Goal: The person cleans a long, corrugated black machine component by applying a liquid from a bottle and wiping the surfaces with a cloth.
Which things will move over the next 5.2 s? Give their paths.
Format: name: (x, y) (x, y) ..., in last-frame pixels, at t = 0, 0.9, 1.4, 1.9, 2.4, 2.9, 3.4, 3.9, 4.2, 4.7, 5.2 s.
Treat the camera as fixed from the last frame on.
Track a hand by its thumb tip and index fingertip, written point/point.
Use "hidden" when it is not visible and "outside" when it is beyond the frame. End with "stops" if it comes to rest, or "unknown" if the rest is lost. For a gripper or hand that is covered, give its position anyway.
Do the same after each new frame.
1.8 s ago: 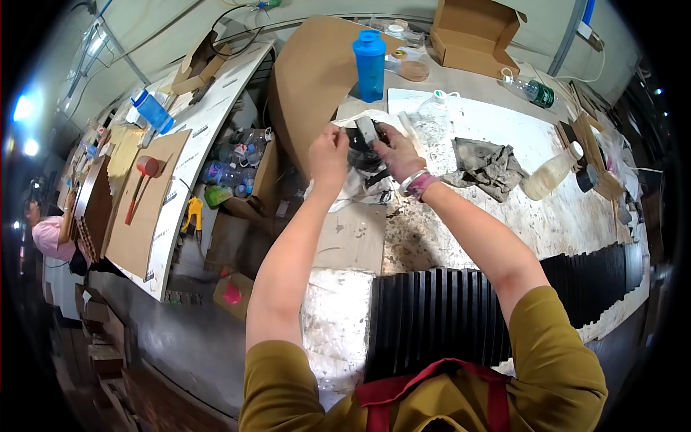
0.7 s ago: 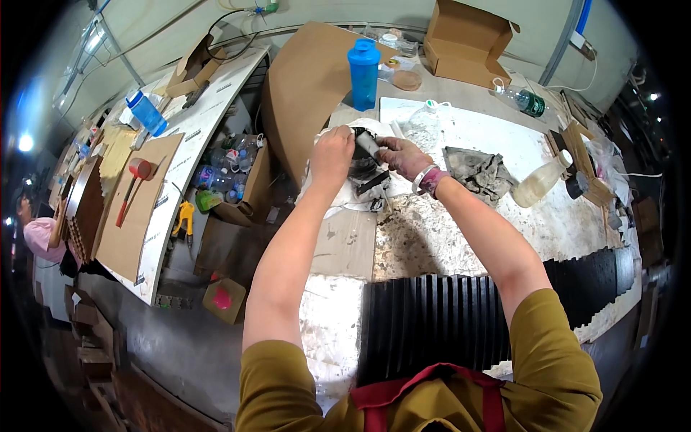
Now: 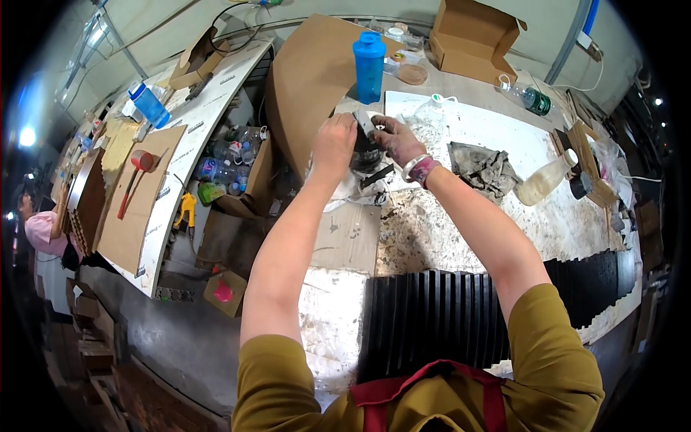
gray sponge block with black face: (365, 123) (371, 123) (399, 128) (453, 201) (464, 310) (561, 323) (574, 342) (601, 360) (605, 357) (619, 340) (634, 251)
left hand: (355, 126)/(352, 124) (365, 131)/(361, 130) (352, 137)/(343, 139) (245, 192)/(244, 193) (378, 394)/(376, 396) (475, 379)/(475, 377) (496, 386)/(493, 382) (558, 374)/(560, 373) (581, 360)/(582, 354) (615, 311)/(622, 303) (594, 308)/(604, 286)
right hand: (370, 133)/(371, 124) (375, 133)/(377, 126) (413, 137)/(400, 142) (474, 212)/(448, 216) (476, 324)/(458, 308) (559, 332)/(556, 327) (572, 352)/(571, 346) (596, 367)/(597, 362) (604, 360)/(603, 357) (620, 347)/(616, 342) (634, 258)/(635, 249)

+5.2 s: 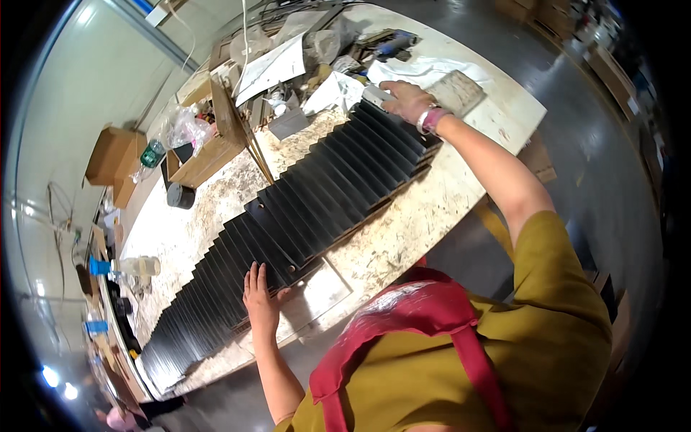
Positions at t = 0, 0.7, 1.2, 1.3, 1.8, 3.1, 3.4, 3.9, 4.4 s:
gray sponge block with black face: (378, 97) (358, 107) (366, 141) (366, 137) (390, 133) (426, 160) (425, 173) (392, 95) (416, 186)
left hand: (285, 291)/(261, 265) (286, 297)/(263, 265) (285, 301)/(262, 270) (284, 300)/(262, 268) (282, 300)/(261, 267) (284, 295)/(260, 266) (283, 296)/(260, 268) (271, 301)/(255, 269) (273, 302)/(254, 270)
right hand: (384, 106)/(384, 87) (365, 112)/(361, 104) (376, 146)/(361, 128) (375, 140)/(360, 124) (403, 140)/(386, 123) (441, 171)/(424, 148) (437, 185)/(425, 162) (399, 102)/(396, 85) (431, 192)/(422, 175)

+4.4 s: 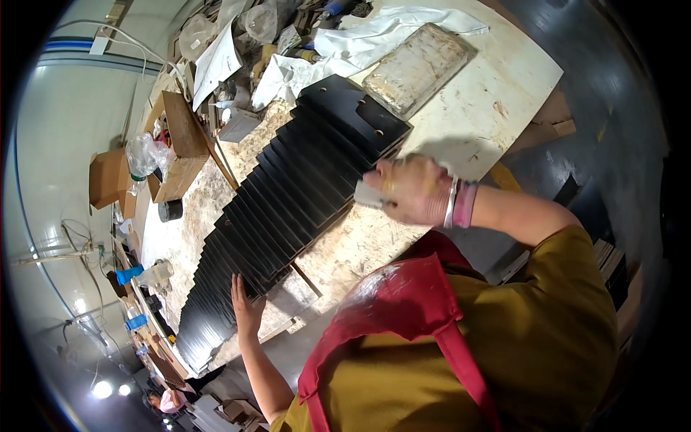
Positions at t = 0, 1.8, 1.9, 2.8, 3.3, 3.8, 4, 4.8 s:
gray sponge block with black face: (371, 195) (358, 165) (370, 178) (291, 127) (285, 210) (310, 205) (334, 193) (344, 150)
left hand: (261, 298)/(239, 274) (271, 295)/(241, 275) (272, 294)/(242, 274) (273, 289)/(241, 270) (275, 291)/(244, 273) (274, 292)/(240, 274) (273, 294)/(235, 272) (233, 232)/(212, 224)
right hand: (389, 202)/(379, 180) (366, 173)/(350, 147) (376, 183)/(358, 158) (300, 141)/(293, 120) (293, 201)/(283, 189) (323, 199)/(304, 181) (351, 201)/(333, 180) (355, 171)/(344, 140)

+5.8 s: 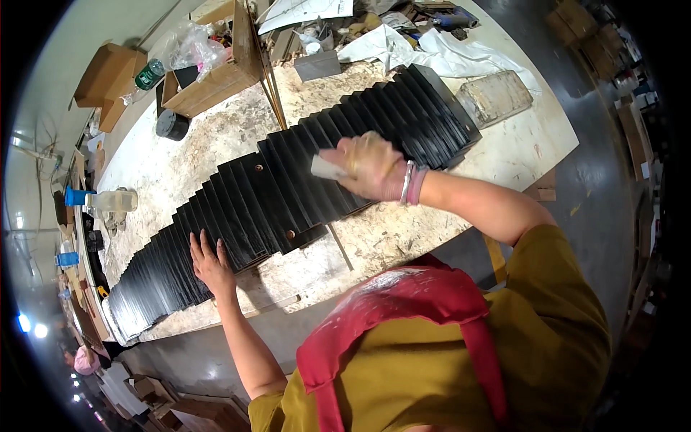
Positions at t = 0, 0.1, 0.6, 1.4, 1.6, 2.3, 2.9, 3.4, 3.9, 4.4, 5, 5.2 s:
gray sponge block with black face: (329, 166) (344, 97) (318, 104) (374, 146) (374, 215) (316, 203) (277, 154) (317, 234) (303, 196) (240, 166) (267, 198) (288, 246)
right hand: (347, 155)/(342, 144) (356, 110)/(356, 101) (323, 119)/(322, 109) (384, 161)/(379, 144) (383, 211)/(375, 191) (324, 193)/(316, 175) (292, 163)/(287, 151) (326, 220)/(316, 211) (314, 196)/(301, 167) (250, 172)/(242, 153) (286, 218)/(268, 196) (298, 234)/(279, 216)

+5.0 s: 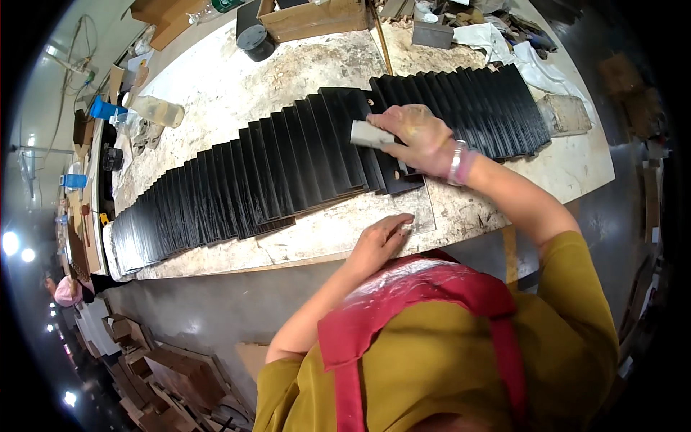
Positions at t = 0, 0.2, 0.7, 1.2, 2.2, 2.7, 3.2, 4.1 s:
gray sponge block with black face: (370, 135) (378, 192) (344, 86) (313, 85) (354, 209) (267, 175) (285, 129) (263, 117)
left hand: (404, 234)/(408, 219) (378, 252)/(382, 239) (225, 240)/(218, 224) (213, 220)/(199, 200) (213, 223)/(203, 204) (195, 220)/(181, 205) (199, 218)/(184, 203) (171, 228)/(156, 218)
right hand: (386, 160)/(373, 133) (391, 180)/(375, 157) (355, 100)/(351, 75) (315, 95)/(318, 76) (364, 211)/(353, 190) (277, 167)/(272, 144) (293, 146)/(291, 134) (269, 128)/(271, 117)

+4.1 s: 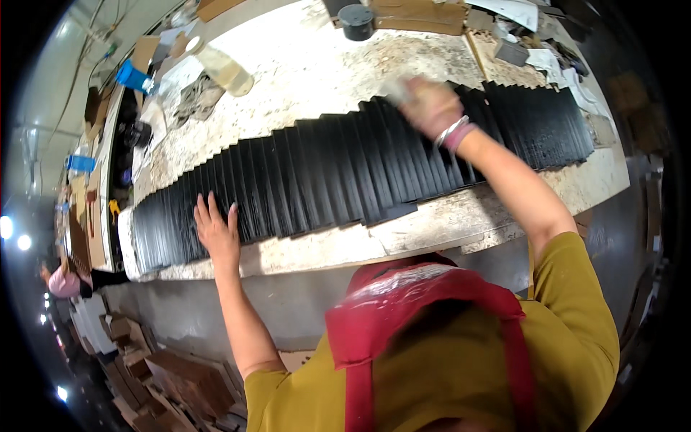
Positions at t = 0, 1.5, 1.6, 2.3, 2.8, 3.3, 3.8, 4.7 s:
gray sponge block with black face: (397, 92) (387, 92) (350, 132) (365, 136) (351, 113) (322, 168) (340, 217) (352, 234)
left hand: (234, 208)/(213, 194) (233, 205)/(215, 193) (231, 208)/(213, 196) (232, 204)/(213, 193) (234, 203)/(215, 192) (238, 204)/(216, 192) (238, 206)/(213, 194) (348, 245)/(351, 228)
right hand: (405, 105)/(405, 94) (385, 109)/(387, 96) (366, 146)/(364, 129) (374, 154)/(369, 141) (358, 129)/(355, 115) (330, 162)/(324, 143) (351, 216)/(342, 193) (367, 222)/(349, 201)

